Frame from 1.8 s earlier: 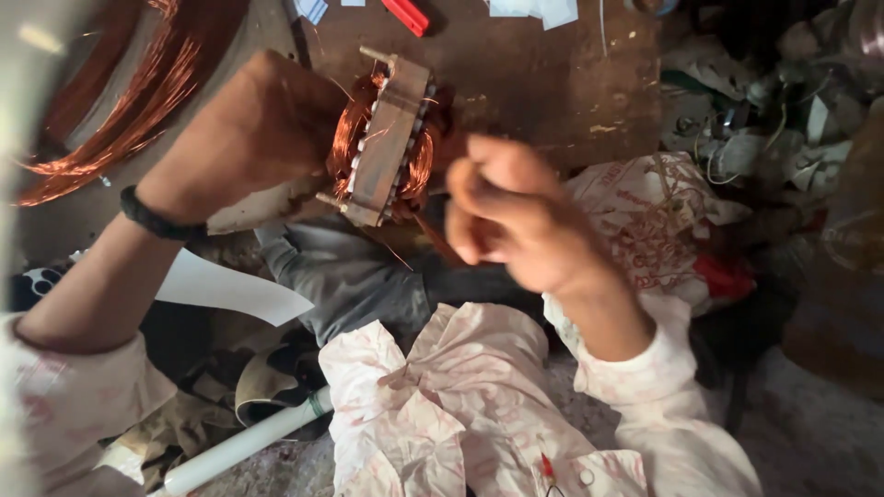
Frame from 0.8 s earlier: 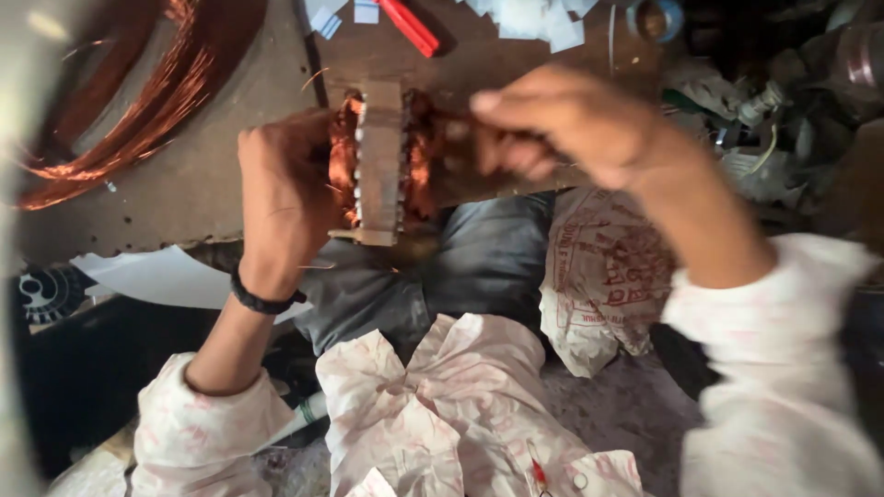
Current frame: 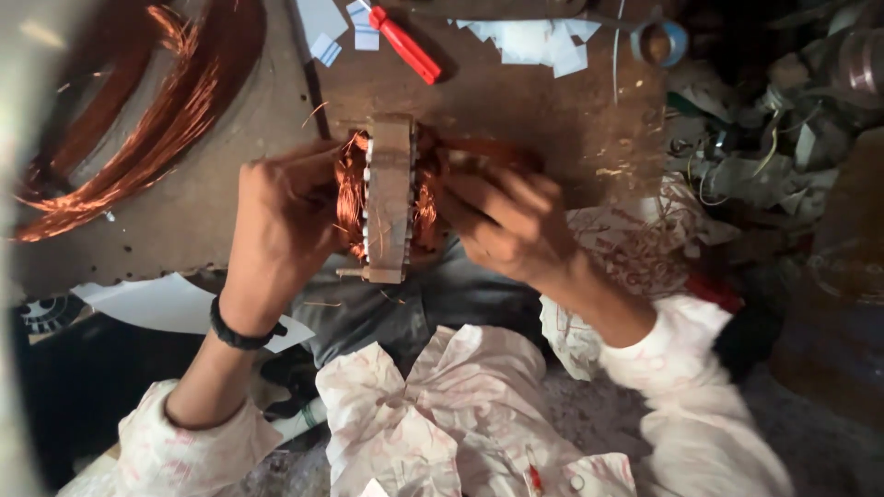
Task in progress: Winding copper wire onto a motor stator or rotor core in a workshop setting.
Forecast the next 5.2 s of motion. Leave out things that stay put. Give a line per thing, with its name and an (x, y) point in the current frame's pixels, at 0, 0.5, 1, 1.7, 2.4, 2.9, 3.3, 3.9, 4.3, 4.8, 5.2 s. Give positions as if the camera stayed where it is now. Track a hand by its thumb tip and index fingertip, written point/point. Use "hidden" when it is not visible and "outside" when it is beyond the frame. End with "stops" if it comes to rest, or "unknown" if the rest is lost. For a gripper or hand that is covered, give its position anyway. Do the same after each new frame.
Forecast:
motor stator with copper windings: (388, 197) (383, 185) (365, 168) (363, 171) (381, 178) (391, 193) (363, 195) (367, 183) (369, 185) (372, 193) (358, 190)
left hand: (356, 203)/(368, 166) (350, 190)/(358, 165) (361, 180)/(345, 169) (351, 172)/(343, 164) (352, 210)/(365, 205) (333, 205)/(341, 198) (320, 210)/(312, 173) (354, 178)/(359, 162) (363, 181)/(370, 158) (326, 185)/(329, 138) (333, 194)/(348, 163)
right hand: (455, 194)/(439, 188) (470, 223)/(468, 173) (511, 148)/(508, 102) (472, 180)/(456, 186) (422, 209)/(430, 197) (466, 197)/(464, 187) (414, 196)/(426, 189) (436, 184)/(440, 177) (429, 180)/(442, 187) (428, 206)/(439, 191) (407, 218)/(424, 194)

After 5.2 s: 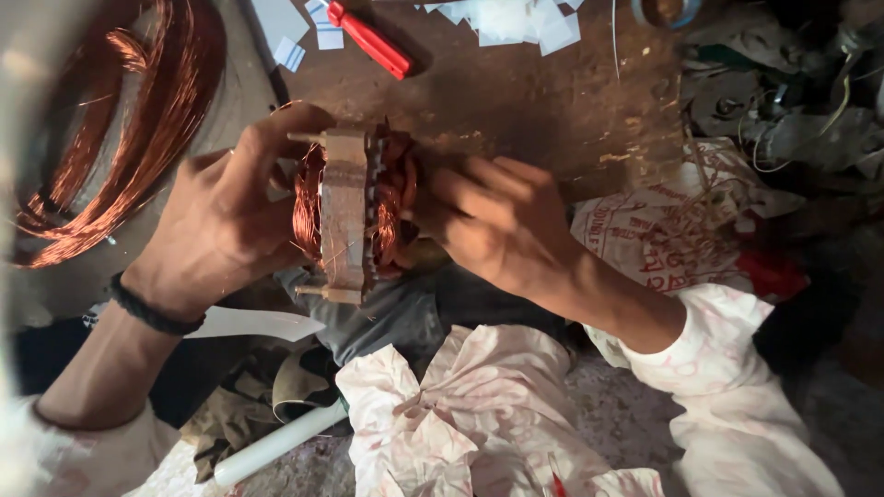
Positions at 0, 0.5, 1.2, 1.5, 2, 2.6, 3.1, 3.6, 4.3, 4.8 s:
motor stator with copper windings: (347, 214) (353, 217) (351, 208) (353, 214) (369, 213) (356, 202) (373, 211) (382, 213) (378, 215) (392, 220)
left hand: (325, 220)/(331, 190) (335, 194)/(334, 171) (301, 215)/(318, 154) (328, 195)/(345, 158) (335, 198)/(355, 167) (315, 178)/(327, 141) (342, 196)/(357, 168) (356, 189)/(372, 166) (356, 237)/(359, 185) (355, 210)/(371, 177)
right hand: (400, 237)/(414, 209) (427, 209)/(427, 201) (427, 198)/(408, 198) (420, 213)/(426, 206) (437, 208)/(443, 200) (438, 199)/(441, 196) (434, 211)/(455, 221) (452, 208)/(462, 213) (448, 201)/(452, 201) (446, 202)/(453, 210)

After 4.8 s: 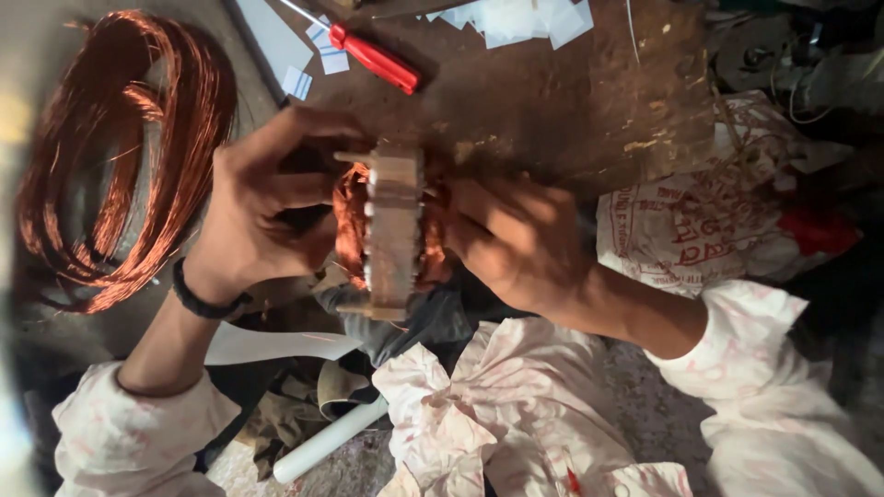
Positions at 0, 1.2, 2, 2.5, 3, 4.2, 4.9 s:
motor stator with copper windings: (392, 232) (377, 206) (374, 209) (369, 196) (362, 200) (370, 210) (355, 192)
small white insulation paper piece: hidden hidden (522, 170) (529, 205) hidden hidden hidden
left hand: (354, 225)/(366, 192) (355, 231)/(347, 205) (387, 276)/(359, 187) (389, 270)/(359, 189) (386, 266)/(359, 196) (413, 295)/(324, 202) (317, 222)/(275, 161)
right hand: (446, 209)/(454, 217) (473, 217)/(460, 208) (524, 215)/(517, 184) (548, 196)/(531, 184) (433, 213)/(428, 205) (435, 218)/(452, 209) (418, 225)/(406, 214)

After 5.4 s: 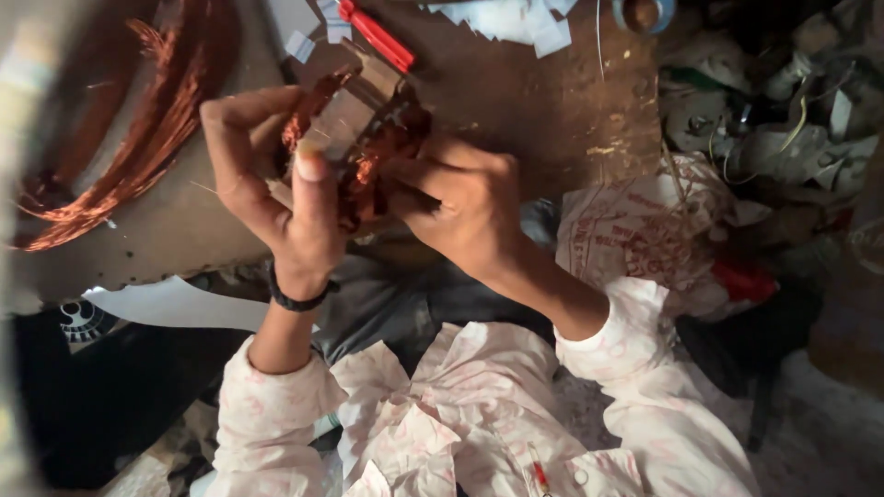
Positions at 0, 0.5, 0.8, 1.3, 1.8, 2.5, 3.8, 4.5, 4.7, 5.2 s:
motor stator with copper windings: (349, 131) (342, 125) (342, 120) (360, 149) (376, 119) (356, 127) (389, 129) (366, 158) (362, 156) (359, 162)
left hand: (311, 156)/(281, 107) (299, 143)/(273, 95) (306, 105)/(271, 83) (428, 90)/(331, 25) (430, 122)/outside (416, 106)/(349, 2) (429, 130)/(376, 32) (326, 276)/(270, 216) (429, 294)/(277, 207) (356, 284)/(276, 107)
right hand: (395, 184)/(385, 164) (407, 185)/(391, 171) (420, 203)/(404, 195) (375, 192)/(362, 185) (401, 253)/(388, 192) (384, 260)/(380, 197) (400, 179)/(409, 184) (501, 208)/(512, 159) (399, 228)/(425, 164) (461, 236)/(449, 216)

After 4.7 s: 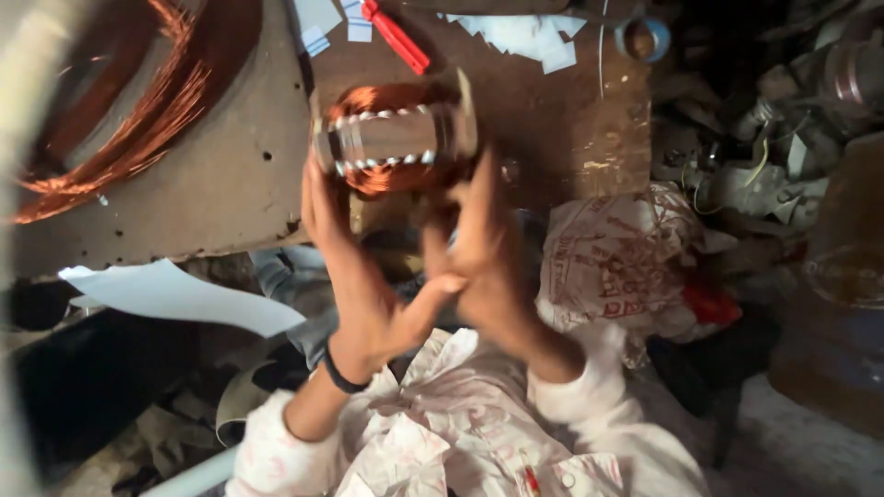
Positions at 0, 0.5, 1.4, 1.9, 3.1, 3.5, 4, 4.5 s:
motor stator with copper windings: (394, 138) (396, 141) (415, 164) (411, 142) (398, 156) (387, 156) (386, 152) (385, 145)
left hand: (455, 275)/(314, 174) (382, 261)/(328, 74) (378, 224)/(342, 188) (376, 217)/(353, 168) (388, 165)/(391, 136) (387, 144)/(390, 128) (401, 194)/(403, 155) (381, 184)/(391, 143)
right hand: (419, 214)/(453, 154) (476, 230)/(468, 208) (468, 188)/(462, 182) (493, 168)/(493, 150) (474, 176)/(470, 157) (461, 192)/(437, 187) (466, 178)/(442, 167) (462, 180)/(438, 162)

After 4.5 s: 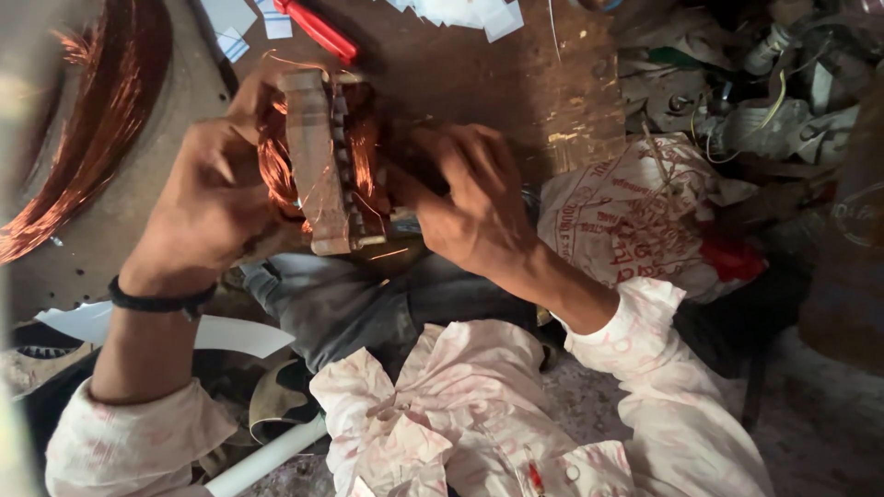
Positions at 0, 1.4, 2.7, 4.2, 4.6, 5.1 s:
motor stator with copper windings: (319, 163) (325, 176) (329, 189) (327, 173) (327, 175) (337, 172)
left hand: (317, 207)/(314, 165) (333, 186)/(328, 129) (324, 201)/(305, 164) (316, 194)/(307, 126) (320, 190)/(316, 137) (340, 193)/(330, 133)
right hand: (416, 179)/(383, 168) (398, 174)/(402, 167) (411, 185)/(407, 179) (392, 178)/(413, 164) (390, 179)/(391, 170) (394, 171)/(389, 162)

